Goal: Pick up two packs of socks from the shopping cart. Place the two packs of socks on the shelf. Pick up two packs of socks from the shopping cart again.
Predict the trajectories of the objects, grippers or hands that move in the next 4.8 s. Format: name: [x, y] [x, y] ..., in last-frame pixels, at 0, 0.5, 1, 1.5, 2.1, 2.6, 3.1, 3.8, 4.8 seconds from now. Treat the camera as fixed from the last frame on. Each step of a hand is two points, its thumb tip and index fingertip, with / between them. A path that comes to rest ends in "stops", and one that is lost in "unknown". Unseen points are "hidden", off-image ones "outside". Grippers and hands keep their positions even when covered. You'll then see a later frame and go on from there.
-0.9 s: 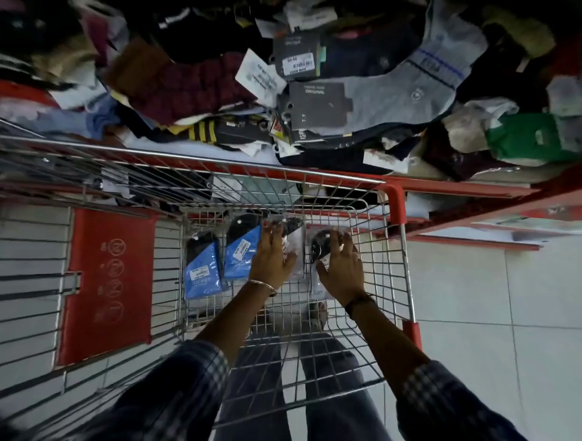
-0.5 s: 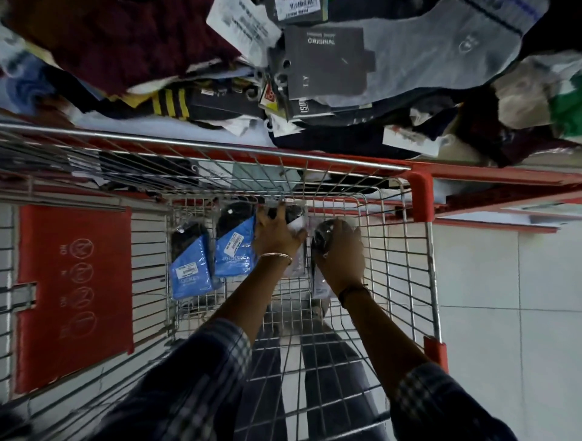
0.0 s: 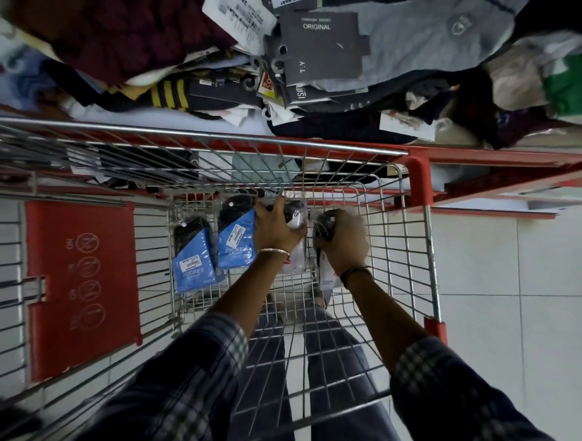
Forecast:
grey and black Reebok sock pack: [291, 235] [277, 245] [263, 123] hidden hidden hidden hidden hidden hidden
grey and black Reebok sock pack: [331, 248] [349, 238] outside hidden hidden hidden hidden hidden hidden
blue and black Jockey sock pack: [236, 232] [236, 232] [236, 232] [236, 232] [236, 232] [236, 232] [236, 232] [236, 232] [246, 245]
left hand: [308, 224]/[284, 202] [309, 248]/[263, 209] unknown
right hand: [317, 238]/[339, 215] [325, 239]/[366, 207] [489, 94]/outside unknown

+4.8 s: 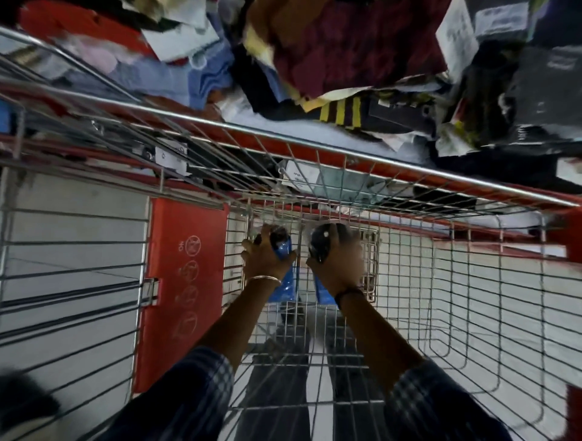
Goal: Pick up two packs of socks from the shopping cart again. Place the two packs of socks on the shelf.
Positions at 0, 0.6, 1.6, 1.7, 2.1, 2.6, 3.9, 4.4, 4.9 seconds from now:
blue and black Jockey sock pack: [329, 264] [338, 278] hidden hidden hidden hidden hidden hidden hidden
left hand: [297, 253]/[266, 225] [301, 262]/[277, 229] unknown
right hand: [308, 259]/[335, 224] [315, 274]/[344, 242] unknown

